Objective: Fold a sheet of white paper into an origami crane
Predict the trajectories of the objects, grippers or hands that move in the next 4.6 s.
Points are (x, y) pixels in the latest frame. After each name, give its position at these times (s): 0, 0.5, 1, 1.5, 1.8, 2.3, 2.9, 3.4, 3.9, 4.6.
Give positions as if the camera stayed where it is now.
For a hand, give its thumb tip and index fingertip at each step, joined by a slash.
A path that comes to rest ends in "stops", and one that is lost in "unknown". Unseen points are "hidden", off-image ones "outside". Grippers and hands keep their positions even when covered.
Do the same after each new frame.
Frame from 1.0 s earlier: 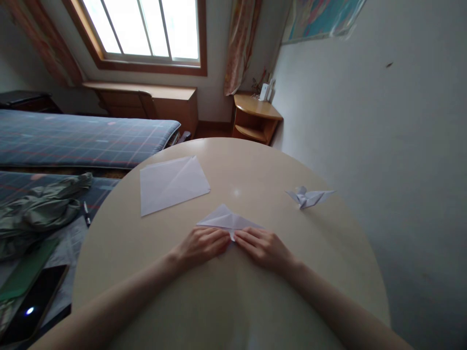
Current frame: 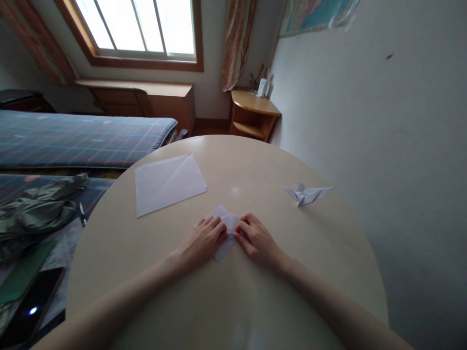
left hand: (227, 234)/(224, 236) (229, 232)/(224, 234) (229, 229)/(226, 232) (230, 230)/(225, 231) (229, 230)/(224, 229) (229, 230)/(222, 229) (226, 231)/(224, 229) (218, 231)/(217, 229) (222, 237)/(235, 238) (220, 238)/(231, 232)
right hand: (236, 234)/(236, 236) (237, 231)/(235, 234) (236, 229)/(236, 234) (236, 230)/(236, 234) (238, 230)/(237, 231) (237, 229)/(241, 230) (238, 228)/(242, 228) (243, 233)/(247, 230) (247, 234)/(244, 224) (244, 234)/(232, 223)

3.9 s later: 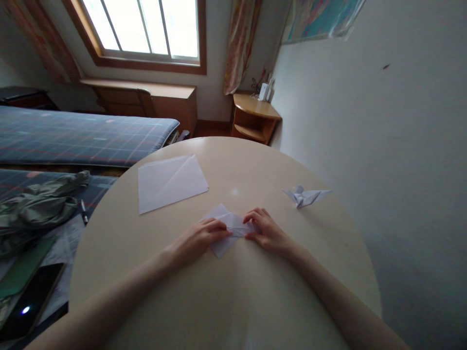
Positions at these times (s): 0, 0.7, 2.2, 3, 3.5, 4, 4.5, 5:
left hand: (222, 236)/(235, 237) (220, 237)/(231, 231) (230, 242)/(229, 234) (225, 243)/(222, 243) (227, 240)/(227, 241) (230, 246)/(231, 243) (230, 242)/(230, 243) (228, 241)/(226, 245)
right hand: (247, 234)/(244, 224) (244, 234)/(232, 223) (237, 241)/(231, 233) (238, 243)/(231, 238) (239, 240)/(232, 242) (243, 241)/(236, 240) stops

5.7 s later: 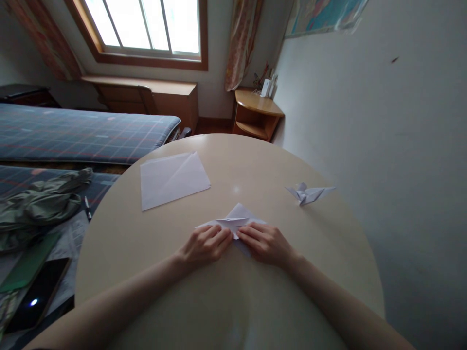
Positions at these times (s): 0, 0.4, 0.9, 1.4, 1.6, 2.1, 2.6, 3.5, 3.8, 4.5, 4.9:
left hand: (230, 238)/(231, 238) (230, 238)/(229, 241) (230, 232)/(227, 234) (228, 228)/(227, 233) (228, 228)/(226, 232) (229, 230)/(225, 233) (228, 228)/(225, 233) (229, 230)/(224, 235) (229, 229)/(225, 233) stops
right hand: (245, 238)/(237, 238) (244, 238)/(238, 238) (239, 231)/(238, 234) (237, 227)/(240, 233) (236, 228)/(240, 231) (237, 229)/(240, 234) (237, 227)/(241, 233) (234, 231)/(235, 236) (238, 229)/(240, 232) stops

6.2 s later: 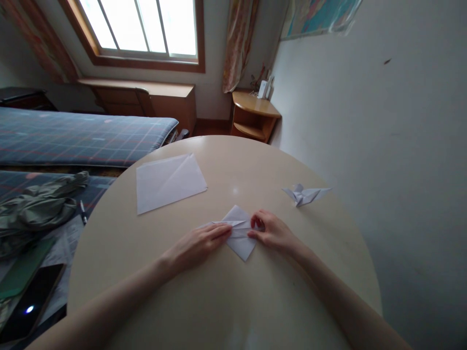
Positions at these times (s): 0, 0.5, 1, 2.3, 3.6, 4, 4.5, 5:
left hand: (220, 240)/(237, 235) (220, 237)/(230, 232) (218, 234)/(224, 234) (219, 233)/(227, 226) (222, 234)/(235, 226) (226, 258)/(232, 224) (226, 254)/(233, 225) (226, 254)/(233, 221)
right hand: (249, 233)/(253, 228) (241, 243)/(237, 226) (245, 239)/(232, 233) (247, 220)/(255, 212) (244, 229)/(232, 222) (243, 253)/(233, 219) (246, 260)/(233, 219) (246, 254)/(234, 217)

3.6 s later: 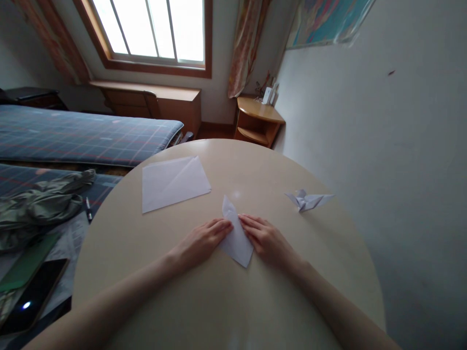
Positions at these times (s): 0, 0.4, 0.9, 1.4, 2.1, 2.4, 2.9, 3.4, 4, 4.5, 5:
partly folded white origami paper: (236, 236) (235, 237) (235, 237) (235, 235) (234, 237) (233, 240) (228, 243) (226, 247) (231, 248) (236, 245) (235, 250)
left hand: (224, 236)/(237, 228) (228, 260)/(235, 226) (227, 256)/(235, 227) (228, 256)/(236, 223) (219, 232)/(230, 221) (220, 231)/(228, 221) (216, 220)/(223, 220) (220, 226)/(226, 225) (218, 228)/(228, 224) (224, 228)/(230, 221) (233, 243)/(226, 230)
right hand: (247, 233)/(235, 224) (244, 256)/(235, 222) (247, 263)/(235, 222) (248, 257)/(237, 219) (249, 234)/(243, 213) (244, 236)/(238, 214) (243, 247)/(231, 222) (236, 247)/(231, 217) (234, 236)/(230, 221) (240, 232)/(234, 226) (238, 237)/(239, 229)

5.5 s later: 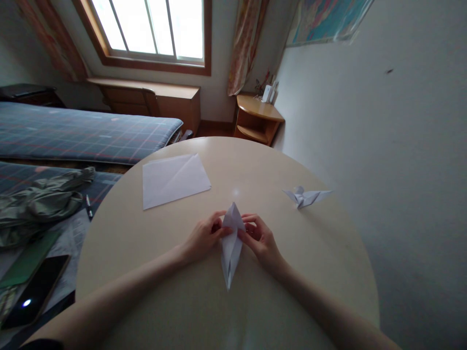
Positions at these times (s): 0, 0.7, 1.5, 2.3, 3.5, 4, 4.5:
partly folded white origami paper: (232, 243) (237, 237) (234, 240) (233, 235) (228, 232) stops
left hand: (229, 228)/(231, 220) (231, 233)/(234, 215) (232, 234)/(233, 215) (226, 222)/(225, 222) (220, 223)/(227, 221) (217, 220)/(220, 224) (217, 222)/(216, 227)
right hand: (239, 231)/(240, 224) (241, 227)/(238, 223) (239, 230)/(230, 228) (241, 229)/(233, 218) (236, 234)/(234, 212) (239, 231)/(236, 210) (234, 235)/(232, 214)

